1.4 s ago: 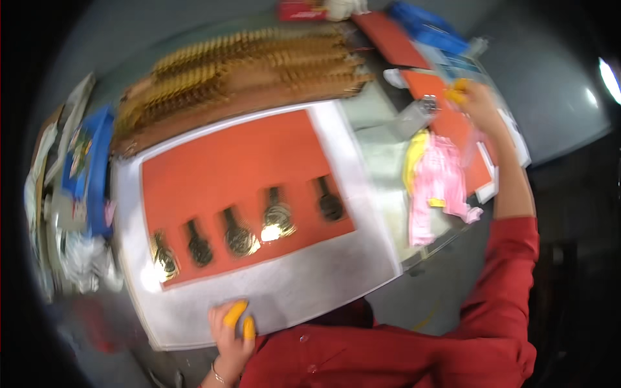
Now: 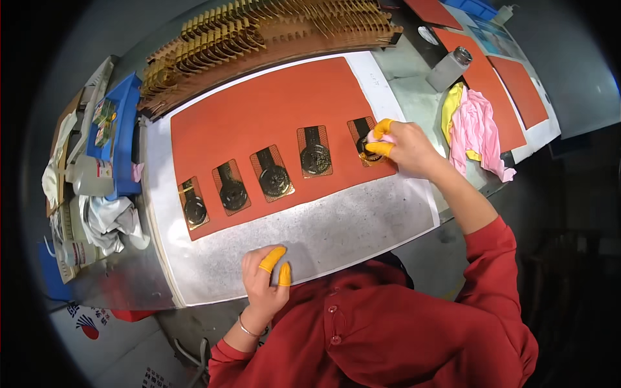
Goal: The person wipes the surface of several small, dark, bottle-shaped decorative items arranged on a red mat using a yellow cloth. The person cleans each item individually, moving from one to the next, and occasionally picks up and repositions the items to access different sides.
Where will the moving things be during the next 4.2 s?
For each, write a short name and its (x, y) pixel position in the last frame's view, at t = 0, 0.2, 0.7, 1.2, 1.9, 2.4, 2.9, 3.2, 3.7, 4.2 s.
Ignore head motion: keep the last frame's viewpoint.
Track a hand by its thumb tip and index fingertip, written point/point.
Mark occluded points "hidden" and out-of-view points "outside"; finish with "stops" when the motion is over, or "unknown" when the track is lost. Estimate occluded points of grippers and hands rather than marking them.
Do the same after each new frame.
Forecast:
small pink wiping cloth: (381, 141) (369, 140) (358, 140) (361, 146) (364, 155) (442, 124) (494, 89) (485, 79) (378, 146) (347, 150)
gold plate with dark bottle shape: (366, 141) (366, 141) (366, 141) (366, 141) (366, 141) (366, 141) (366, 145) (369, 153) (349, 150) (349, 150)
left hand: (285, 265)/(281, 253) (286, 266)/(282, 255) (280, 263)/(277, 252) (278, 265)/(272, 254) (285, 268)/(281, 258) (325, 230)/(299, 175) (367, 187)/(346, 126) (368, 182)/(353, 123) (341, 196)/(324, 132) (252, 266)/(236, 251)
right hand: (374, 141)/(378, 137) (365, 137)/(369, 136) (354, 141)/(363, 141) (358, 148)/(364, 147) (362, 153)/(366, 154) (435, 128)/(434, 122) (469, 52)/(467, 47) (465, 52)/(464, 47) (374, 145)/(376, 139) (345, 151)/(350, 149)

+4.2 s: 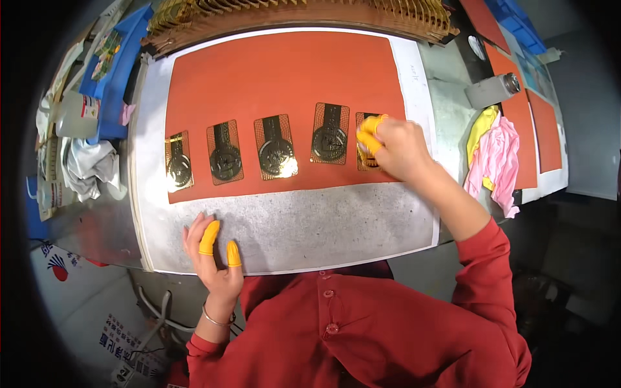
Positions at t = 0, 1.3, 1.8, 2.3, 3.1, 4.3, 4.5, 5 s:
small pink wiping cloth: (367, 139) (376, 150) (375, 127) (374, 120) (381, 135) (389, 145) (389, 151) (377, 134)
left hand: (234, 244)/(219, 225) (236, 247)/(226, 228) (237, 246)/(229, 229) stops
right hand: (364, 139)/(370, 138) (373, 165)/(376, 161) (374, 135)/(378, 132) (373, 131)/(374, 128) (381, 141)/(382, 139) (387, 154)/(388, 150) (386, 157)/(387, 152) (378, 133)/(377, 130)

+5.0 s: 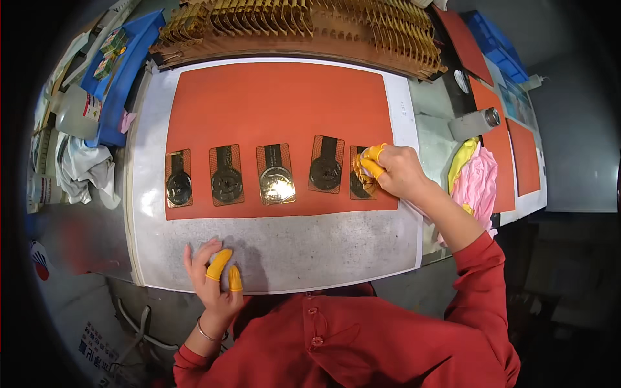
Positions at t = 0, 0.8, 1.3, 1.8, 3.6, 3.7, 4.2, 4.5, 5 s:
small pink wiping cloth: (367, 163) (370, 160) (372, 130) (373, 162) (371, 141) (372, 140) (373, 141) (376, 151) (375, 156)
right hand: (368, 162)/(367, 160) (369, 161)/(372, 160) (371, 124)/(374, 123) (372, 163)/(374, 162) (370, 149)/(372, 145) (370, 142)/(372, 139) (369, 141)/(373, 138) (372, 155)/(372, 151) (371, 162)/(372, 159)

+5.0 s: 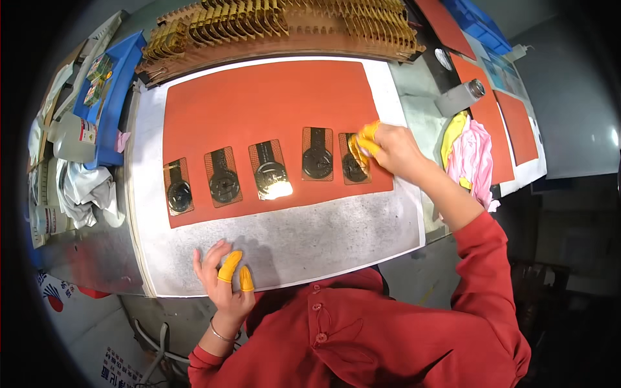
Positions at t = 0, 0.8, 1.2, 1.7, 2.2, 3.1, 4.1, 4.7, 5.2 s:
small pink wiping cloth: (365, 142) (483, 83) (487, 86) (369, 137) (368, 145) (357, 173) (379, 172) (370, 141) (358, 156)
right hand: (362, 148)/(362, 145) (481, 83)/(485, 84) (486, 80)/(487, 79) (361, 137)/(366, 134) (363, 139)/(363, 136) (358, 177)/(354, 172) (378, 174)/(379, 169) (368, 151)/(366, 143) (359, 164)/(361, 162)

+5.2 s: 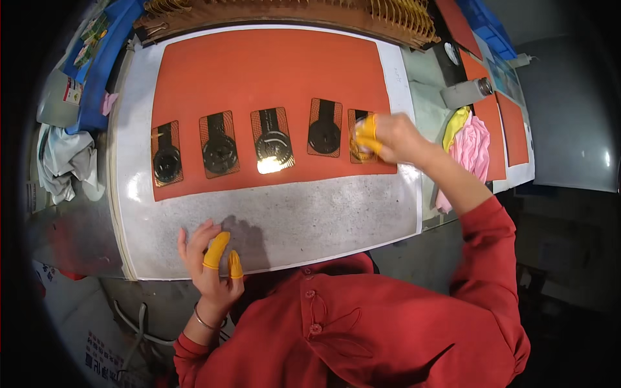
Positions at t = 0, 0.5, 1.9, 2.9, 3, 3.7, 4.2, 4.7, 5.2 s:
small pink wiping cloth: (363, 136) (380, 189) (271, 115) (221, 172) (194, 136) (371, 192) (420, 156) (416, 156) (419, 160)
left hand: (229, 256)/(224, 235) (235, 254)/(232, 236) (236, 245)/(232, 229) (203, 253)/(200, 240) (181, 248)/(175, 234) (184, 195)/(167, 119) (178, 188)/(157, 122) (183, 186)/(172, 116) (182, 174)/(169, 100)
right hand: (363, 144)/(365, 142) (382, 193)/(382, 187) (279, 119)/(280, 116) (220, 170)/(223, 163) (198, 137)/(202, 129) (358, 191)/(359, 190) (420, 119)/(418, 119) stops

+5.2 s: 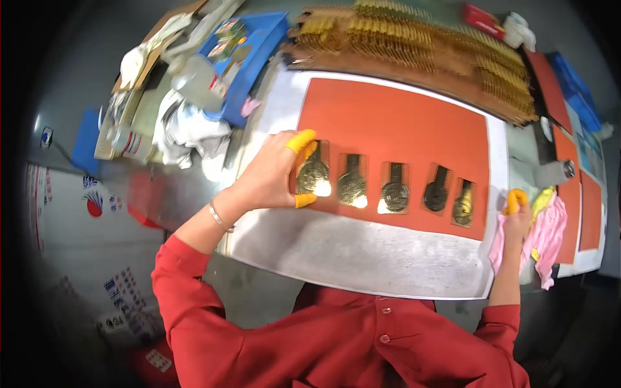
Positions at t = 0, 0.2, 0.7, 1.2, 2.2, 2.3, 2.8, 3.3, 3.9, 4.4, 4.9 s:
gold plate with dark bottle shape: (313, 169) (380, 103) hidden hidden hidden hidden hidden hidden hidden hidden hidden
left hand: (311, 191)/(317, 130) (370, 131)/(385, 54) (459, 83)/(466, 43) (453, 132)/(467, 77) (451, 82)/(458, 38) (452, 81)/(461, 39) (428, 155)/(436, 90) (393, 211)/(412, 151) (448, 76)/(456, 38) (328, 210)/(347, 144) (342, 194)/(361, 124)
right hand: (509, 195)/(508, 194) (503, 193)/(501, 193) (494, 197)/(492, 197) (499, 194)/(496, 195) (495, 192)/(493, 195) (497, 193)/(494, 196) (501, 195)/(499, 195) stops

